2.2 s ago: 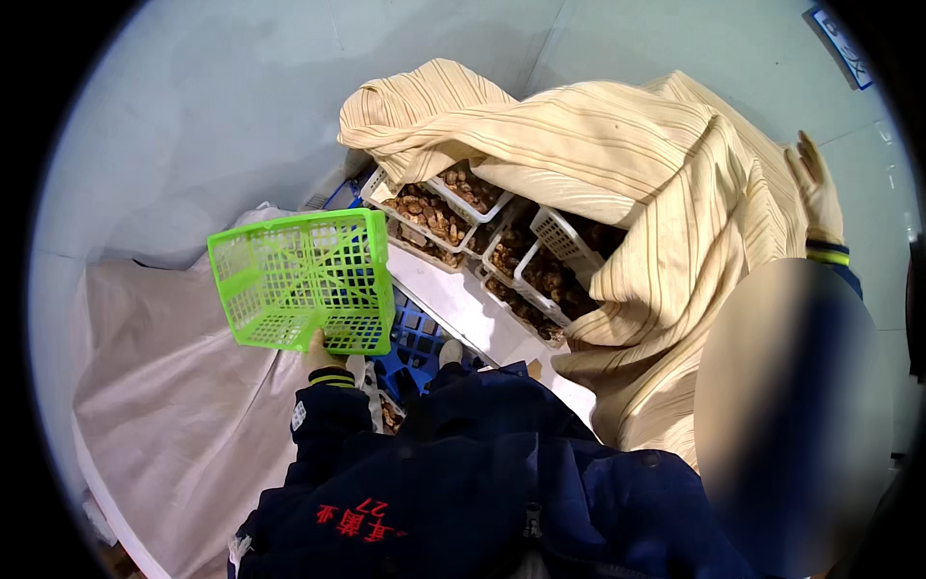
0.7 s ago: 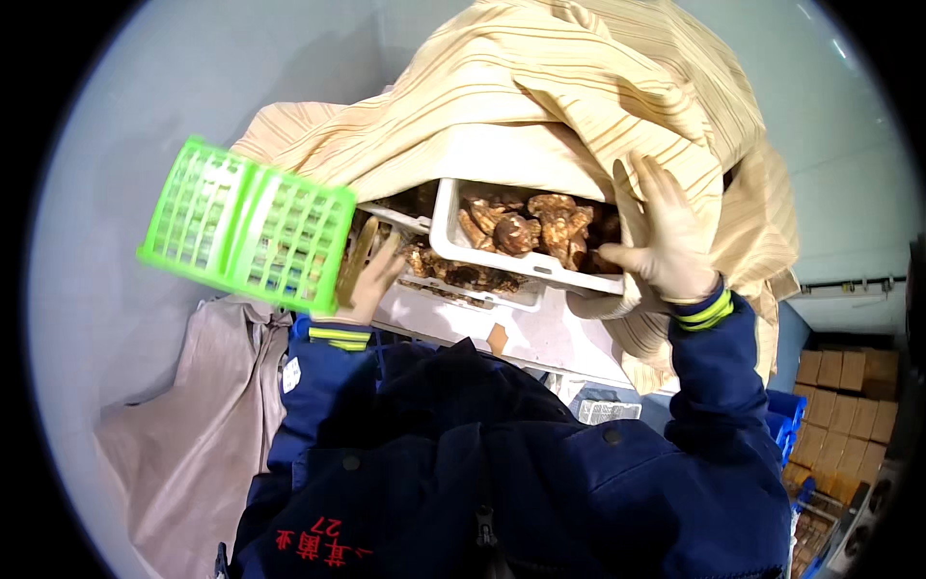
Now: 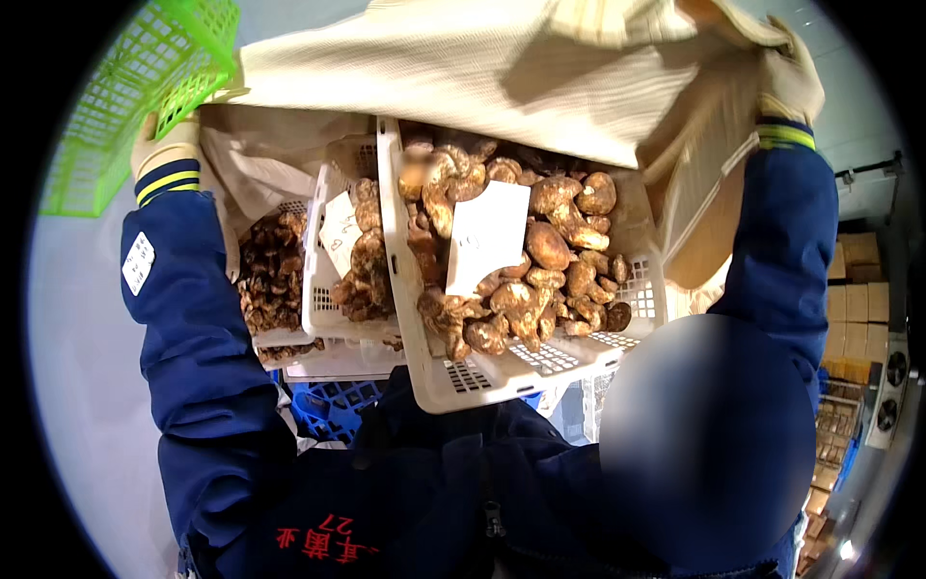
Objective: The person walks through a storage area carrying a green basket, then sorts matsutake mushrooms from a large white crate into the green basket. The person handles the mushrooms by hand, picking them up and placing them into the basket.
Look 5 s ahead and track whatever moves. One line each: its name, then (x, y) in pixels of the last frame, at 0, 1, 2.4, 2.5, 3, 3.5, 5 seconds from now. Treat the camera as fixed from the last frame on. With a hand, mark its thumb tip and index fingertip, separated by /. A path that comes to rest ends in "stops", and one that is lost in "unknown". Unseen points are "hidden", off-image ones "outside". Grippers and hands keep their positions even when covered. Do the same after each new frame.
green plastic basket: (133, 94) (197, 238) (233, 139) (251, 136) (339, 109) (330, 120) (301, 124)
beige striped cloth: (535, 72) (444, 35) (627, 95) stops
brown matsutake mushroom: hidden hidden hidden hidden hidden (561, 320) (621, 266)
left hand: (154, 110)/(163, 92) (226, 286)/(239, 265) (260, 220)/(285, 196) (268, 210)/(294, 185) (336, 180)/(360, 165) (326, 189)/(345, 173) (299, 204)/(313, 189)
right hand: (768, 37)/(769, 17) outside (539, 322)/(541, 264) (527, 331)/(532, 263) (561, 284)/(544, 238) (582, 342)/(577, 294) (622, 276)/(619, 240)

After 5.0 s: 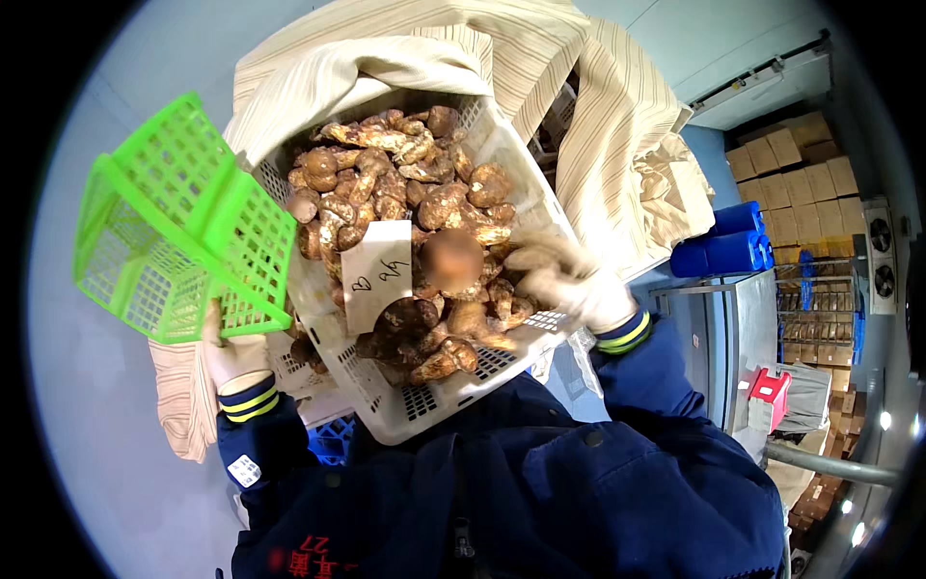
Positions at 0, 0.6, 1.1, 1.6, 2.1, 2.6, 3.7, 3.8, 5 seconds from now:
green plastic basket: (185, 232) (184, 283) (222, 338) (247, 472) (375, 560) (423, 527) (361, 436) (364, 416) (435, 510)
matsutake mushroom with round brown cap: hidden hidden hidden hidden hidden (400, 260) (420, 358) (394, 369) (491, 464)
left hand: (213, 308)/(222, 284) (250, 363)/(252, 339) (302, 397)/(292, 369) (323, 494)/(310, 473) (448, 538)/(426, 527) (486, 505)/(467, 494) (433, 487)/(413, 478) (414, 478)/(396, 469) (489, 528)/(483, 521)
right hand: (541, 274)/(530, 231) (594, 193)/(579, 174) (440, 261)/(410, 264) (442, 150)/(399, 138) (414, 256)/(385, 260) (433, 248)/(413, 255) (534, 303)/(394, 293) (484, 338)/(357, 322) (442, 208)/(406, 198)

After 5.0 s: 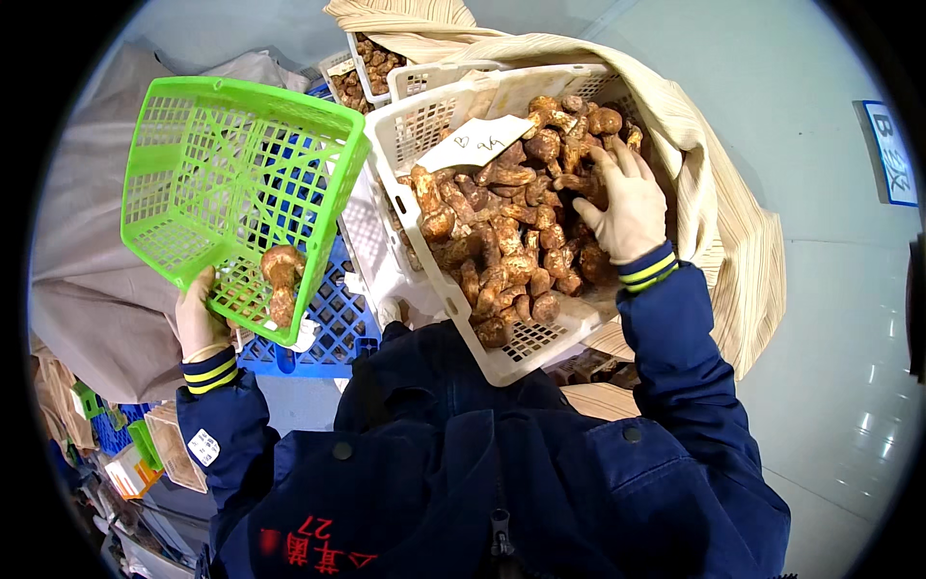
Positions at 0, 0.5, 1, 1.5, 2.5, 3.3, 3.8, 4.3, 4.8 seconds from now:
green plastic basket: (239, 203) (243, 213) (241, 196) (244, 199) (263, 211) (242, 225) stops
matsutake mushroom with round brown cap: (282, 279) (288, 289) (290, 278) (290, 282) (308, 312) (291, 298) stops
matsutake mushroom with pale cap and tapered stem: hidden (510, 219) (538, 228) (540, 236) (306, 259) (286, 253) (287, 249) stops
mottled matsutake mushroom: hidden hidden hidden hidden hidden hidden (529, 204) (554, 211) hidden
left hand: (205, 268)/(214, 265) (215, 281)/(221, 274) (213, 270)/(220, 260) (212, 274)/(217, 263) (234, 288)/(237, 275) (224, 288)/(226, 279) stops
right hand: (588, 196)/(600, 158) (507, 242)/(519, 210) (561, 236)/(544, 182) (577, 196)/(560, 195) (293, 178)/(304, 165) (441, 234)/(437, 175) (555, 233)/(517, 170) (565, 198)/(564, 194) (545, 224)/(541, 203)

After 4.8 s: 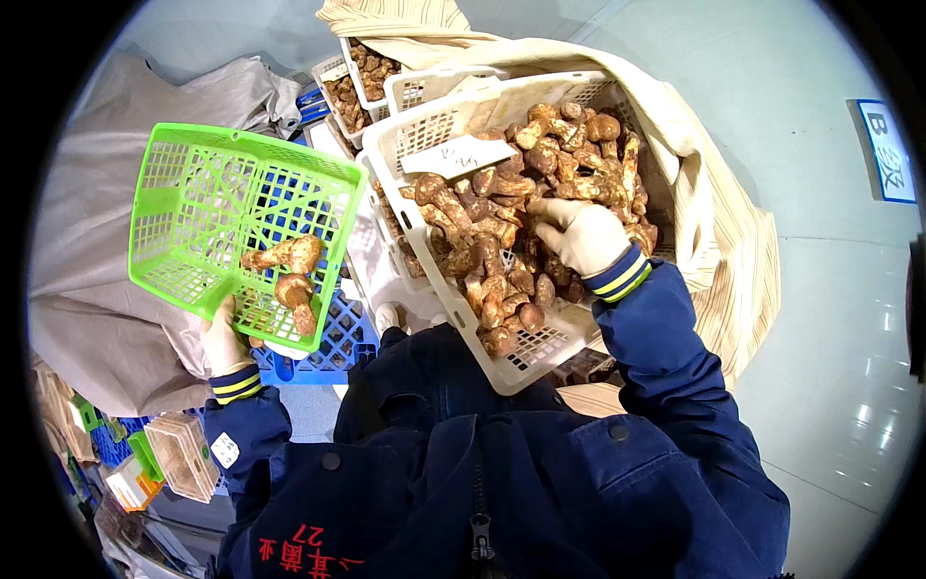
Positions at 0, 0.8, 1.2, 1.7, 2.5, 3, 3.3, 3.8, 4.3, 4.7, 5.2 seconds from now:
green plastic basket: (246, 229) (242, 234) (242, 226) (244, 228) (248, 219) (241, 219) (233, 230) (234, 223) (220, 212) (203, 234) (209, 226)
matsutake mushroom with round brown cap: (297, 300) (293, 302) (295, 297) (296, 299) (300, 302) (291, 289) (287, 292) (289, 283) (276, 276) (261, 289) (267, 285)
matsutake mushroom with pale cap and tapered stem: (288, 255) (284, 258) (287, 251) (289, 255) (301, 258) (287, 248) (283, 253) (285, 244) (272, 233) (255, 251) (262, 246)
matsutake mushroom with small dark cap: hidden (476, 209) (510, 193) (604, 179) (258, 246) (219, 258) (219, 275) (222, 267) (208, 256) (197, 279) (202, 267)
left hand: (225, 295)/(227, 289) (226, 299)/(226, 289) (227, 294)/(227, 284) (227, 296)/(230, 288) (231, 293)/(229, 284) (217, 283)/(222, 277) (215, 293)/(223, 287) (216, 291)/(224, 284) (208, 277)/(216, 272) (196, 299)/(205, 293) (201, 283)/(209, 279)
right hand: (545, 227)/(540, 207) (473, 209)/(477, 225) (522, 188)/(492, 222) (623, 183)/(563, 195) (384, 171)/(381, 157) (503, 288)/(489, 269) (547, 231)/(556, 198) (548, 235)/(546, 206) (534, 290)/(529, 283) (567, 239)/(567, 214) (535, 275)/(525, 261)

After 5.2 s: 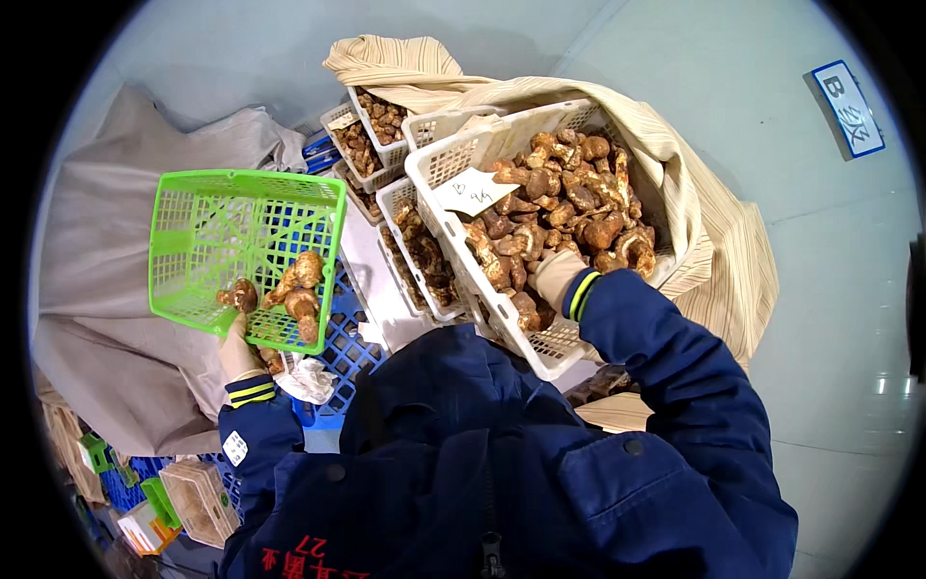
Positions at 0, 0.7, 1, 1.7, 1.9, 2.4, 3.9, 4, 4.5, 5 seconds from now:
green plastic basket: (246, 256) (282, 374) (310, 429) (315, 431) (303, 426) (273, 411) (275, 426) (255, 441) (237, 402) (280, 386)
matsutake mushroom with round brown cap: (304, 313) (357, 396) (382, 430) (380, 425) (371, 425) (367, 421) (413, 492) (396, 505) (347, 456) (364, 427)
matsutake mushroom with pale cap and tapered stem: (298, 276) (335, 372) (356, 412) (355, 409) (347, 407) (339, 394) (388, 462) (368, 477) (321, 420) (350, 391)
matsutake mushroom with small dark cap: (239, 295) (293, 414) (329, 461) (327, 454) (319, 456) (295, 451) (287, 483) (272, 497) (245, 461) (293, 436)
large matsutake mushroom with thick pale stem: hidden hidden hidden hidden (549, 290) (651, 240) (322, 511) (288, 501) (269, 408) (306, 387)
left hand: (239, 310)/(245, 307) (305, 426)/(303, 421) (340, 471)/(338, 465) (338, 464)/(338, 458) (331, 463)/(330, 458) (310, 463)/(304, 451) (320, 500)/(307, 484) (306, 510)/(294, 495) (269, 477)/(266, 464) (297, 451)/(304, 443)
right hand: (551, 285)/(541, 275) (558, 288)/(543, 278) (559, 280)/(539, 270) (565, 277)/(530, 275) (571, 280)/(542, 271) (672, 248)/(632, 239) (381, 493)/(315, 496) (340, 483)/(265, 480) (767, 268)/(784, 207) (642, 292)/(599, 275)

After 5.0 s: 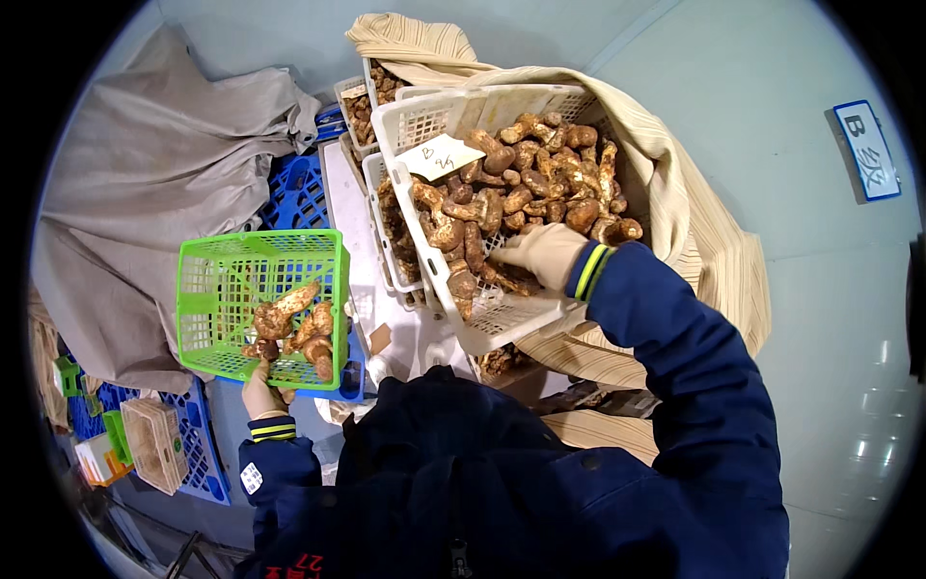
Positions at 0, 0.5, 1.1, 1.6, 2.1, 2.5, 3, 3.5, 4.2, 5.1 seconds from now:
green plastic basket: (263, 307) (271, 328) (279, 329) (270, 327) (267, 338) (258, 325) (268, 328) (270, 333) (229, 293) (380, 115)
matsutake mushroom with round brown cap: (318, 356) (330, 369) (347, 366) (335, 368) (335, 377) (321, 364) (330, 369) (335, 372) (284, 339) (355, 227)
matsutake mushroom with pale cap and tapered stem: (314, 324) (320, 340) (333, 336) (322, 337) (322, 346) (310, 332) (319, 339) (323, 342) (275, 305) (389, 189)
matsutake mushroom with small dark cap: (262, 349) (277, 373) (289, 372) (277, 371) (276, 382) (267, 371) (276, 374) (279, 376) (240, 350) (318, 136)
large matsutake mushroom with thick pale stem: (282, 313) (290, 334) (301, 332) (291, 330) (290, 341) (279, 330) (288, 335) (291, 337) (245, 302) (382, 138)
curved matsutake mushroom: (506, 278) (497, 185) hidden hidden hidden hidden hidden hidden hidden hidden
brown-capped matsutake mushroom: hidden hidden (511, 225) (454, 189) (473, 216) (473, 216) (473, 216) hidden hidden hidden
long-stemmed matsutake mushroom: hidden hidden hidden hidden (530, 228) (521, 198) (467, 194) (467, 194) (467, 194) hidden
round-capped matsutake mushroom: hidden hidden hidden hidden hidden hidden (532, 225) (516, 242) (510, 301) (510, 301)
left hand: (261, 360)/(269, 358) (277, 380)/(285, 377) (287, 380)/(294, 376) (279, 382)/(285, 376) (281, 392)/(287, 387) (268, 382)/(274, 377) (277, 384)/(283, 379) (280, 387)/(287, 383) (234, 356)/(242, 351) (291, 156)/(301, 155)
right hand: (542, 269)/(506, 250) (535, 180)/(527, 146) (530, 240)/(525, 236) (523, 225)/(494, 203) (563, 253)/(530, 251) (543, 192)/(527, 144) (547, 243)/(547, 223) (526, 256)/(520, 223) (566, 210)/(566, 164) (581, 218)/(571, 210)

